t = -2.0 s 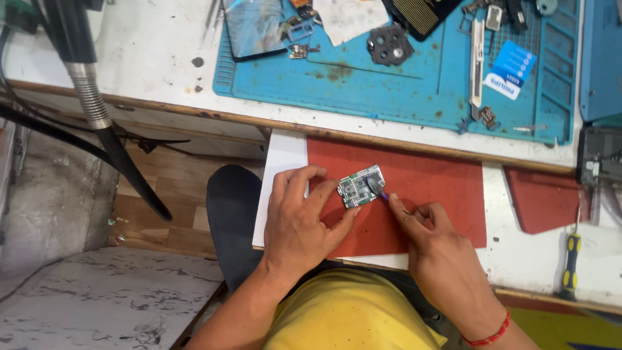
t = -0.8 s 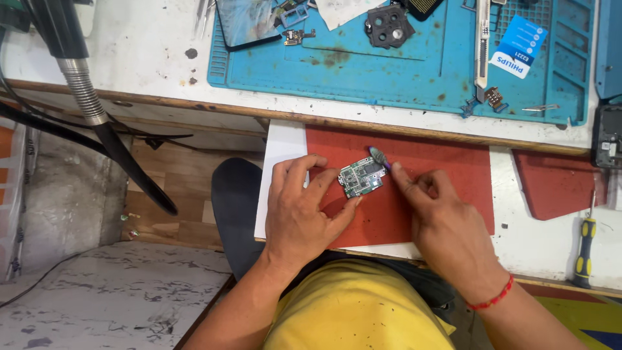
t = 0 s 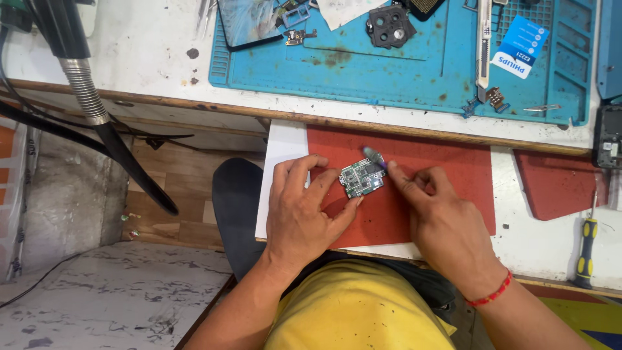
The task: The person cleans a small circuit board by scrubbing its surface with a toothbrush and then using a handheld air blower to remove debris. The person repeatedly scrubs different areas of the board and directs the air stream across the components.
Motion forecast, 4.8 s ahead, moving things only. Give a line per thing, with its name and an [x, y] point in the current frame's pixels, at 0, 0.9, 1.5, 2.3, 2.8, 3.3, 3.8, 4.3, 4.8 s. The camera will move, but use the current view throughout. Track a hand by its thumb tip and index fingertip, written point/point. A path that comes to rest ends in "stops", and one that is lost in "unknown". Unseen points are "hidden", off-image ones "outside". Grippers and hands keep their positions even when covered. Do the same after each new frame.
small green circuit board: [363, 177] [363, 175] [364, 173] [384, 181] [384, 181] [384, 181] [384, 181] [384, 181] [378, 178]
purple and teal toothbrush: [385, 166] [391, 170] [366, 188] [463, 189] [484, 183] [509, 168] stops
black hot air blower handpiece with hose: [62, 26] [62, 26] [62, 26] [62, 26] outside [372, 245] [322, 253] [293, 213] [274, 203]
left hand: [354, 202]/[337, 172] [354, 202]/[336, 171] [353, 200]/[337, 171] [321, 193]/[293, 157] [128, 32]/[125, 31] [343, 249]/[306, 210] [357, 252]/[352, 197] [319, 179]/[319, 171] [316, 179]/[315, 168]
right hand: [418, 207]/[392, 165] [426, 212]/[402, 168] [408, 229]/[373, 183] [474, 209]/[474, 182] [481, 180]/[498, 160] [405, 240]/[424, 183] [352, 250]/[364, 202] [423, 176]/[420, 137] [402, 181]/[380, 141]

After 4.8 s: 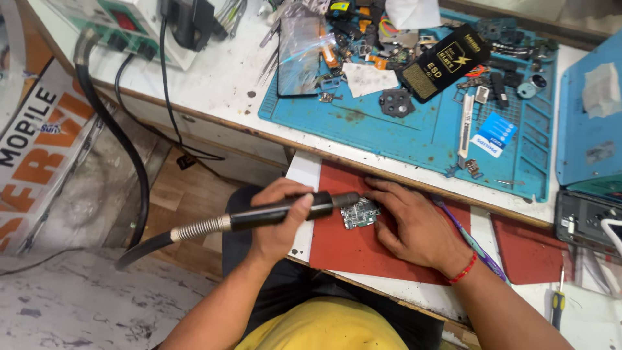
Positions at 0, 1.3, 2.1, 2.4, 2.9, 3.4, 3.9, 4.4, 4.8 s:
black hot air blower handpiece with hose: [279, 211] [290, 215] [279, 229] [276, 225] [276, 219] [273, 218] [279, 222] [284, 227] [277, 223]
left hand: [313, 205]/[314, 199] [304, 214]/[304, 204] [314, 209]/[314, 203] [311, 205]/[310, 199] [315, 205]/[312, 195] [310, 201]/[308, 193] [314, 206]/[311, 198] [316, 207]/[311, 197] [311, 204]/[307, 194]
right hand: [382, 228]/[367, 192] [379, 221]/[368, 194] [382, 214]/[374, 189] stops

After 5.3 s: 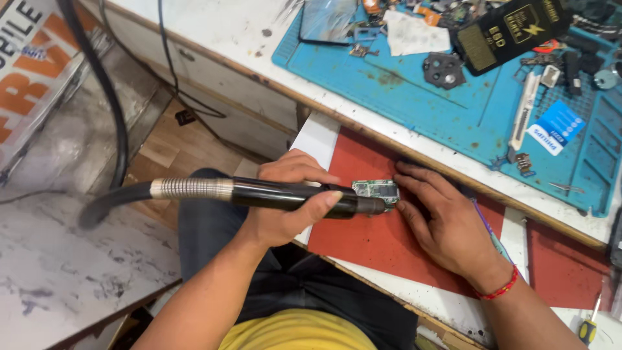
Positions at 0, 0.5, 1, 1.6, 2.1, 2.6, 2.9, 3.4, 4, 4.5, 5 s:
black hot air blower handpiece with hose: [293, 196] [294, 185] [294, 198] [294, 190] [285, 193] [277, 194] [270, 175] [278, 184] [280, 183] [283, 189] [287, 194]
left hand: [332, 186]/[329, 176] [333, 178]/[331, 166] [339, 197]/[338, 186] [331, 182]/[327, 172] [326, 184]/[323, 178] [320, 187]/[320, 177] [315, 172]/[314, 164] [319, 176]/[318, 166] [326, 186]/[324, 176] stops
right hand: [401, 205]/[397, 176] [402, 203]/[400, 175] [406, 205]/[403, 178] [405, 204]/[401, 179] [402, 204]/[400, 177] [396, 206]/[394, 177] [398, 201]/[394, 174] [392, 215]/[389, 173] [399, 198]/[396, 169] stops

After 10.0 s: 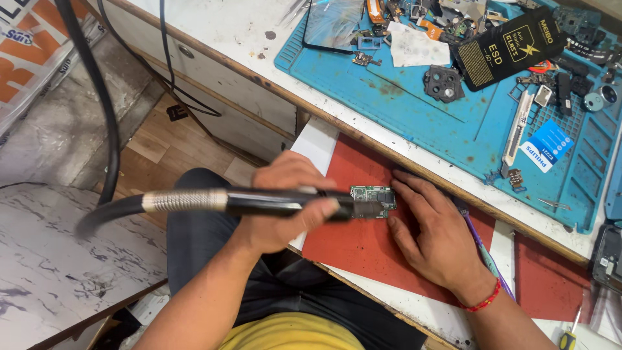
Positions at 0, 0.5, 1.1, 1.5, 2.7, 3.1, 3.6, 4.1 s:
left hand: [329, 199]/[325, 185] [334, 206]/[331, 190] [332, 209]/[331, 197] [327, 199]/[326, 187] [329, 205]/[327, 188] [323, 196]/[322, 185] [321, 195]/[320, 181] [327, 203]/[327, 186]

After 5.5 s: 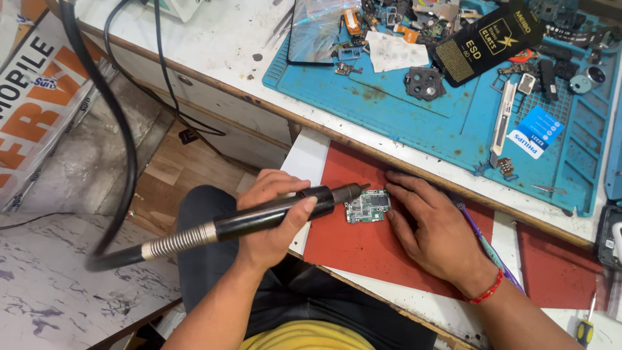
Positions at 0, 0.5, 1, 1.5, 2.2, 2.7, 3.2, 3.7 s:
black hot air blower handpiece with hose: [274, 213] [278, 221] [285, 233] [276, 223] [279, 223] [279, 217] [266, 215] [268, 222]
left hand: [318, 212]/[313, 196] [318, 215]/[313, 199] [323, 225]/[322, 210] [318, 225]/[317, 207] [322, 221]/[318, 207] [324, 215]/[317, 199] [308, 206]/[303, 191] [302, 208]/[302, 197]
right hand: [390, 214]/[388, 185] [392, 214]/[389, 185] [391, 215]/[386, 187] [392, 214]/[387, 187] [390, 216]/[385, 189] [391, 218]/[387, 190] [392, 216]/[388, 190] [382, 228]/[384, 190]

